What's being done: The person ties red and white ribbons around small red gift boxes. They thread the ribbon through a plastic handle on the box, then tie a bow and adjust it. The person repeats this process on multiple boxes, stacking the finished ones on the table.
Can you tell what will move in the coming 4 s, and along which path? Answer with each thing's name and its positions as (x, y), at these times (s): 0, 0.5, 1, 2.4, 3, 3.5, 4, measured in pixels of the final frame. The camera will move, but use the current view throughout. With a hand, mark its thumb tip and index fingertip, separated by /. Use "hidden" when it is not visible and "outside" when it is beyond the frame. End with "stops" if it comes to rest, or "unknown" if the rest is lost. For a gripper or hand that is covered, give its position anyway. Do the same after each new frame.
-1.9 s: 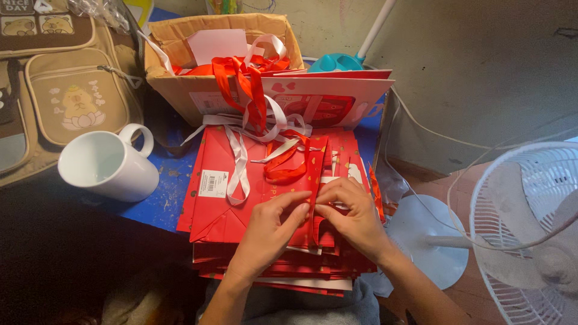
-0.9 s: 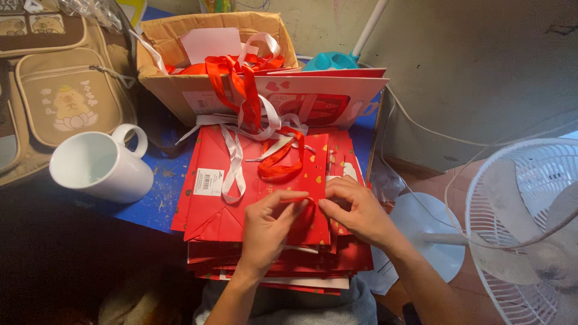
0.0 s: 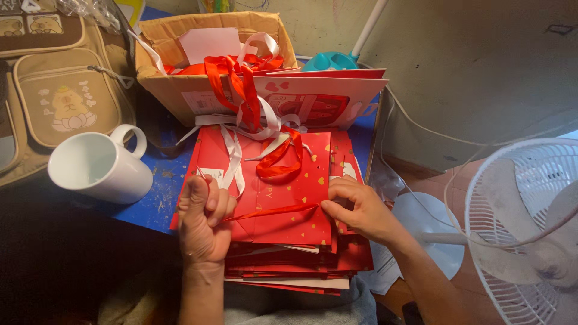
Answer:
red satin ribbon: (262, 213) (237, 212) (280, 204) (298, 203) (299, 205) (291, 207) (300, 205)
left hand: (194, 183)/(207, 182) (136, 178)/(153, 177) (277, 176)/(279, 177) (302, 175)/(299, 173) (303, 180)/(299, 184) (302, 174)/(297, 180) (304, 167)/(299, 171)
right hand: (326, 206)/(333, 209) (325, 207)/(334, 210) (324, 204)/(326, 199) (335, 185)/(325, 175) (325, 194)/(317, 165) (326, 196)/(315, 168) (317, 171)/(314, 155)

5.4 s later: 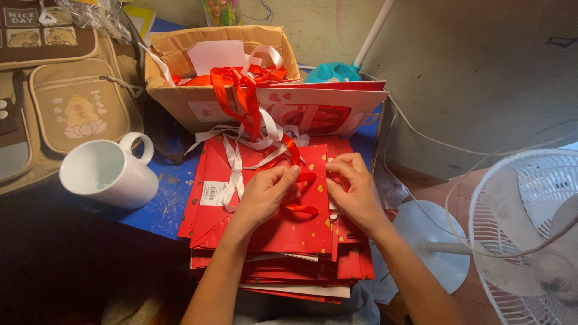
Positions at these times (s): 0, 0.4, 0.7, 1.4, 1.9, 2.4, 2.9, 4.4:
red gift bag with gold hearts: (263, 197) (264, 196) (263, 196) (263, 196) (262, 194) (263, 195) (260, 192) (257, 186)
red satin ribbon: (300, 200) (305, 191) (306, 192) (309, 192) (313, 188) (329, 173) (327, 181) (296, 174)
red satin ribbon: (284, 155) (284, 155) (284, 155) (284, 155) (284, 155) (284, 155) (284, 155) (210, 134)
left hand: (294, 169)/(295, 191) (293, 168)/(291, 192) (297, 172)/(293, 193) (303, 189)/(303, 192) (307, 188)/(307, 171) (311, 189)/(307, 179) (308, 194)/(305, 167) (277, 131)/(257, 97)
right hand: (325, 183)/(326, 169) (342, 159)/(339, 158) (325, 178)/(325, 171) (327, 182)/(325, 176) (324, 178)/(325, 172) (364, 154)/(359, 155) (356, 168)/(348, 164) (309, 239)/(309, 167)

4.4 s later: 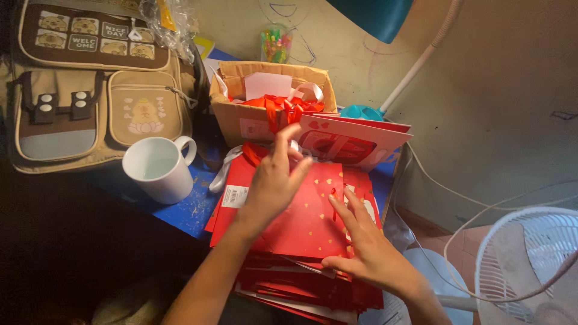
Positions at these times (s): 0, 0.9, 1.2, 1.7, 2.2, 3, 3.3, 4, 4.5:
bunch of cream and red gift bags with fish print: (348, 144) (348, 144) (348, 144) (348, 144) (348, 144) (286, 169) (298, 182) (297, 173) (287, 171)
red satin ribbon: (254, 154) (260, 138) stops
left hand: (309, 161)/(296, 130) (266, 102)/(254, 75) (267, 173)/(263, 156) (223, 173)/(191, 152) (249, 173)/(219, 145) (267, 226)/(271, 203) (265, 250)/(260, 226) (271, 208)/(264, 207) (242, 218)/(225, 195)
right hand: (322, 266)/(331, 198) (303, 271)/(303, 213) (306, 253)/(304, 209) (263, 227)/(263, 198) (305, 141)/(319, 97) (330, 177)/(319, 169) (309, 231)/(304, 211) (309, 223)/(313, 192) (318, 205)/(323, 200)

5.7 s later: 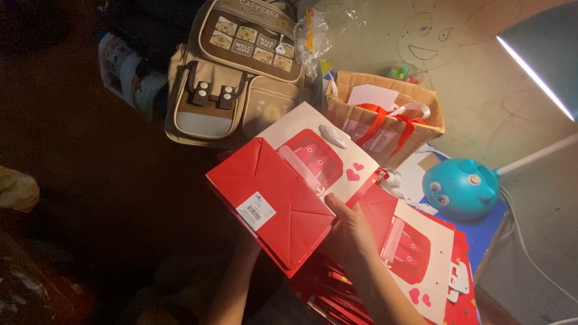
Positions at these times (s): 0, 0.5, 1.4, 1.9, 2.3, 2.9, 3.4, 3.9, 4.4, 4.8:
red gift bag with gold hearts: hidden hidden (280, 189) (273, 180) (267, 166) (254, 160) stops
bunch of cream and red gift bags with fish print: (291, 185) (284, 192) (302, 207) (318, 217) (292, 202) (272, 183) (279, 172) stops
cream and red gift bag with fish print: (393, 248) (393, 248) (393, 248) (393, 248) (393, 248) (393, 248) (393, 248) (405, 254) (383, 264) (365, 258)
white satin ribbon: (313, 190) (313, 190) (313, 190) (313, 190) (313, 190) (313, 190) (313, 190) (313, 190) (313, 190) (370, 186)
left hand: (271, 187)/(271, 171) (251, 202)/(257, 183) (195, 220)/(208, 208) (211, 219)/(225, 213) (214, 225)/(228, 219) (215, 200)/(197, 187) (277, 186)/(254, 160) (387, 293)/(397, 266) outside/(387, 270) (384, 324)/(379, 268)
right hand: (331, 195)/(332, 181) (329, 203)/(328, 190) (341, 220)/(334, 210) (353, 223)/(354, 214) (347, 204)/(345, 193) (308, 196)/(329, 158) (297, 205)/(309, 167) (393, 300)/(407, 261) (395, 235)/(400, 214) (377, 178)/(380, 173)

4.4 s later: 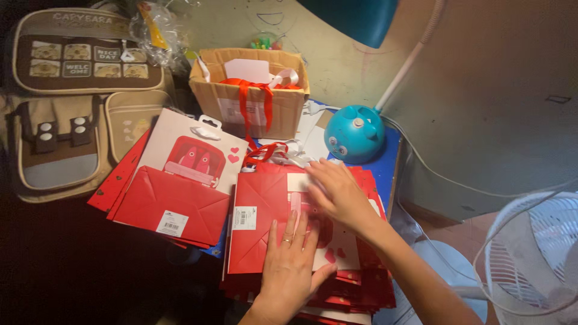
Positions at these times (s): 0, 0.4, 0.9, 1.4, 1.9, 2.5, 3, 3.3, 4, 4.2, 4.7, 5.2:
cream and red gift bag with fish print: (291, 221) (282, 224) (284, 225) (284, 225) (284, 225) (284, 225) (284, 225) (284, 225) (284, 225) (284, 225) (284, 226) (280, 229)
red satin ribbon: (268, 153) (262, 147) (318, 202) (319, 221) (355, 259) (371, 279) (376, 222) (347, 188) stops
white satin ribbon: (291, 155) (269, 155) (301, 180) (317, 179) (317, 179) (317, 179) (329, 189) (320, 188) (407, 225) (367, 231) (358, 213) (349, 215)
left hand: (333, 268)/(314, 222) (325, 270)/(306, 224) (316, 212)/(326, 207) (302, 190)/(310, 191) (354, 250)/(356, 249) (353, 252)/(330, 227) (325, 217)/(321, 212) (313, 210)/(312, 208) (333, 229)/(332, 215) (336, 237)/(331, 213) (344, 256)/(335, 214) (326, 258)/(323, 224)
right hand: (311, 189)/(310, 168) (282, 144)/(284, 137) (336, 236)/(336, 229) (346, 274)/(345, 270) (362, 237)/(353, 231) (365, 236)/(358, 235) (371, 159)/(365, 160) (325, 142)/(326, 133) (461, 196)/(450, 180) (349, 223)/(343, 217) (348, 239)/(348, 234) (335, 253)/(332, 246)

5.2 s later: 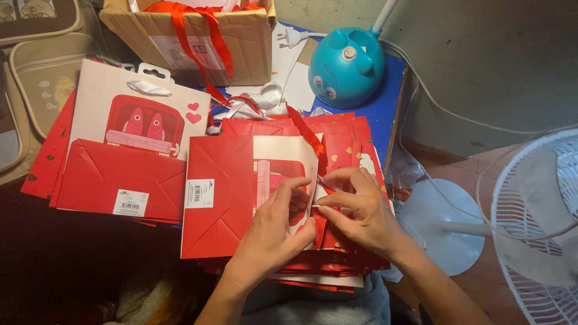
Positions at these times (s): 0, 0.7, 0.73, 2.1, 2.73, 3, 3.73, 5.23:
white satin ribbon: (321, 191) (332, 199) (332, 199) (312, 211) (289, 194) (294, 202) (268, 214) (318, 217)
left hand: (312, 220)/(307, 183) (317, 232)/(314, 195) (317, 232)/(314, 195) (303, 204)/(303, 194) (298, 202)/(279, 167) (308, 212)/(301, 180) (245, 195)/(229, 166) (298, 203)/(295, 195)
right hand: (323, 213)/(321, 205) (324, 214)/(323, 206) (325, 214)/(323, 206) (326, 214)/(324, 205) (325, 211)/(327, 204) (325, 210)/(327, 205) (327, 209)/(332, 207) unknown

